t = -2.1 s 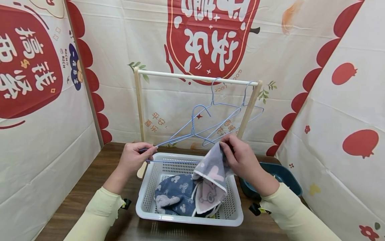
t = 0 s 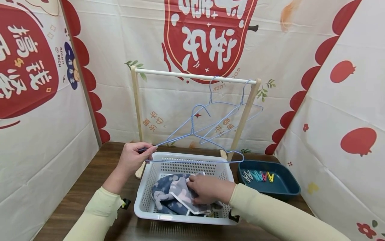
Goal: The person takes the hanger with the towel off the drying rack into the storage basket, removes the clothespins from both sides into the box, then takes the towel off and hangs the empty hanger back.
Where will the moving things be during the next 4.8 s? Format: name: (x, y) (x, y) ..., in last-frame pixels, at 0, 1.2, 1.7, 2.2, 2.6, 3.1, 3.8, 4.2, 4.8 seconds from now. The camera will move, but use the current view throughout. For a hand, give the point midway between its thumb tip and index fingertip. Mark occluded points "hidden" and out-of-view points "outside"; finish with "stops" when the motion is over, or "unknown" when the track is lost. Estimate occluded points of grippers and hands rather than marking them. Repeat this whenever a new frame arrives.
light blue wire hanger: (194, 145) (193, 143) (193, 144) (180, 137) (158, 128) (137, 119) (145, 107) (154, 98) (156, 109)
left hand: (161, 151) (160, 149) (160, 150) (146, 145) (123, 141) (100, 136) (115, 122) (126, 110) (132, 119)
right hand: (196, 196) (231, 171) stops

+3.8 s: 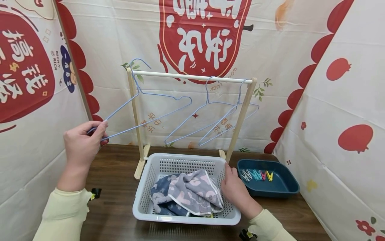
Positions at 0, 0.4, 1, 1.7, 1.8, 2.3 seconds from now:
light blue wire hanger: (142, 108) (150, 99) (153, 110) (155, 113) (155, 113) hidden
left hand: (112, 124) (122, 112) (128, 121) (130, 128) (130, 128) unknown

